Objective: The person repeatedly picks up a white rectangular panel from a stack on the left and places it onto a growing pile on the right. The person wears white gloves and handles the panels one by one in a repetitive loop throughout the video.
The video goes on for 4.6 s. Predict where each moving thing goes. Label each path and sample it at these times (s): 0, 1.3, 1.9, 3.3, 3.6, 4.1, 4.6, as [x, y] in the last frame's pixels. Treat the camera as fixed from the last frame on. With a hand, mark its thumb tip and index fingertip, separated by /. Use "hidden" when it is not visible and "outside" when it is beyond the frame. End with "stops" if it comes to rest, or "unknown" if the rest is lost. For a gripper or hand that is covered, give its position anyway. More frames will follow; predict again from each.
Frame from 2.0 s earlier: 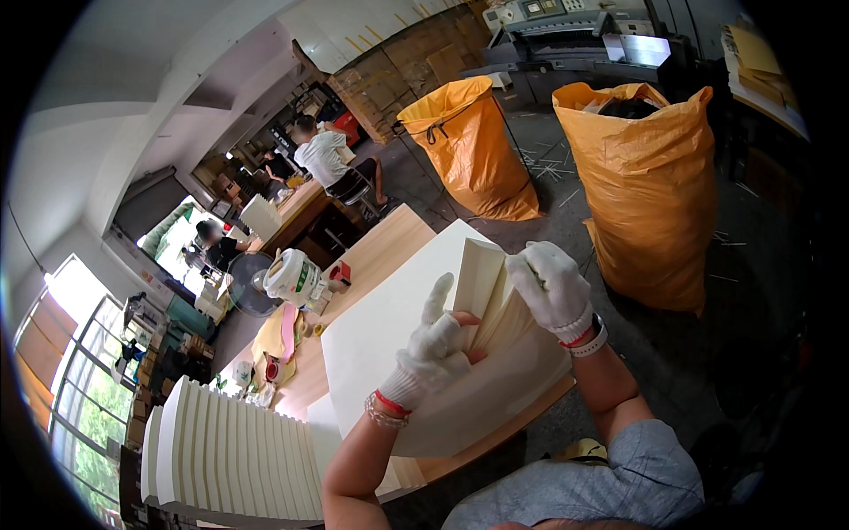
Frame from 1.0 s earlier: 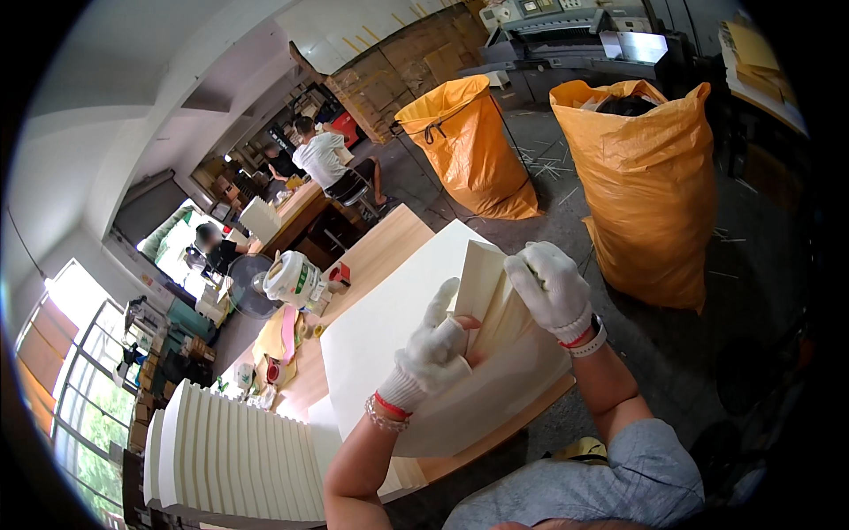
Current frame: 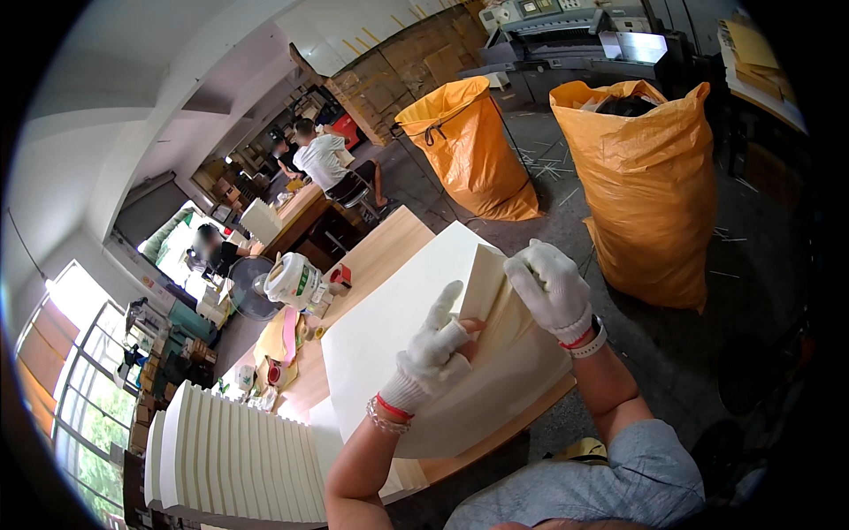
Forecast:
white paper pad: [409, 325] [409, 325] [410, 324] [236, 371] [261, 394] [245, 376] [248, 399]
left hand: [471, 357]/[480, 325] [468, 352]/[479, 329] [474, 355]/[478, 328] [214, 416]/[189, 407] [221, 419]/[203, 413] [194, 394]/[181, 388] [297, 404]/[257, 398]
right hand: [511, 266]/[519, 271] [514, 266]/[521, 272] [516, 266]/[521, 270] [376, 456]/[364, 441] [382, 458]/[366, 440] [378, 461]/[364, 437] [373, 458]/[356, 436]

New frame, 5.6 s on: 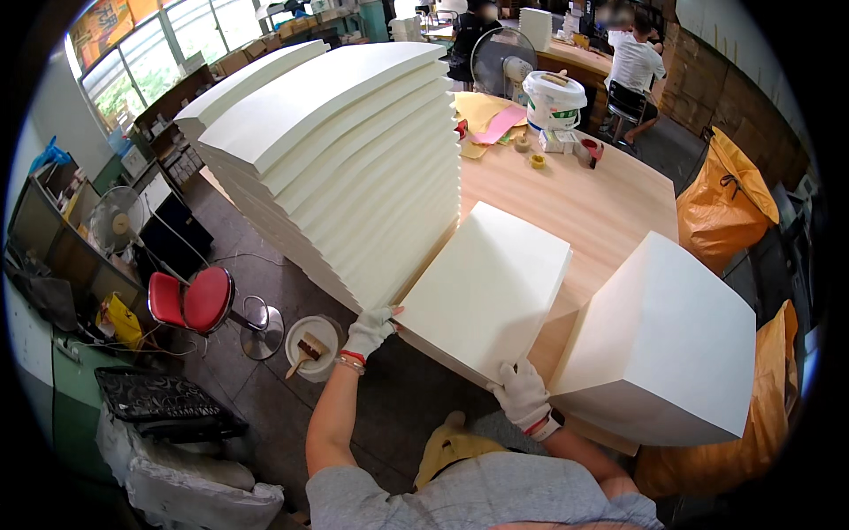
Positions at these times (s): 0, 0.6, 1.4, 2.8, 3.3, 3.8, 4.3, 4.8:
white paper pad: [486, 289] [486, 289] [544, 289] stops
left hand: [391, 325]/[399, 306] [392, 324]/[397, 306] [667, 408]/[703, 391] [702, 405]/[733, 388] [703, 406]/[727, 393] [706, 403]/[732, 393] stops
right hand: [491, 386]/[501, 366] [488, 389]/[496, 371] [734, 423]/[727, 430] [765, 395]/[754, 402] stops

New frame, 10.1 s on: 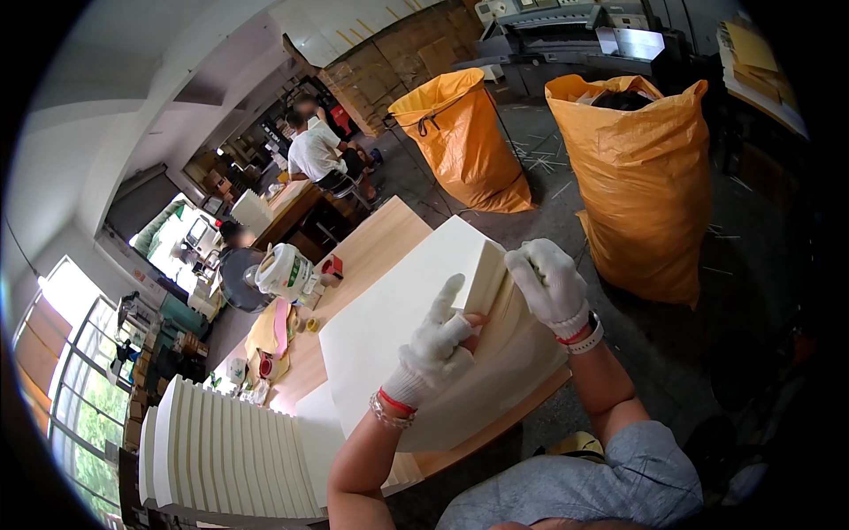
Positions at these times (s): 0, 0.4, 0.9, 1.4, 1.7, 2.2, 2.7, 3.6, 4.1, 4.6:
white paper pad: [410, 318] [410, 318] [409, 318] [410, 318] [410, 318] [409, 318] [408, 320] [245, 390] [198, 416] [323, 432]
left hand: [476, 356]/[481, 324] [473, 349]/[483, 321] [476, 352]/[477, 321] [476, 350]/[476, 323] [468, 348]/[480, 326] [476, 351]/[480, 319] [477, 339]/[471, 304] [215, 417]/[199, 406] [215, 428]/[193, 429] [328, 448]/[311, 433]
right hand: [512, 256]/[520, 266] [512, 258]/[521, 268] [513, 258]/[521, 267] [512, 259]/[521, 269] [513, 259]/[522, 268] [519, 262]/[524, 263] [503, 328]/[491, 309] [385, 459]/[367, 439] [347, 471]/[326, 427] [380, 448]/[375, 430]

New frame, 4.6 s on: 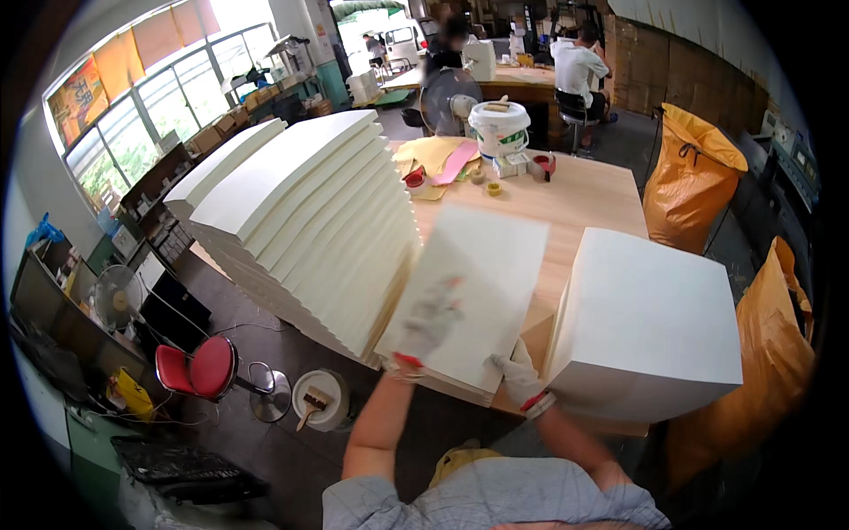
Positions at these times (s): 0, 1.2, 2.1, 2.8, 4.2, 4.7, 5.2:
white paper pad: [471, 294] [459, 309] [479, 296] stops
white paper pad: [655, 305] [655, 305] [655, 305] [670, 293] [657, 293] stops
left hand: [457, 311]/[456, 283] [374, 359]/[381, 343] [374, 342]/[365, 325] [675, 360]/[690, 352] [677, 364]/[694, 346] stops
right hand: [496, 352]/[502, 331] [472, 399]/[485, 371] [541, 432]/[537, 416] [741, 335]/[744, 340] [749, 335]/[745, 331] [750, 333]/[742, 342] [750, 335]/[745, 332]

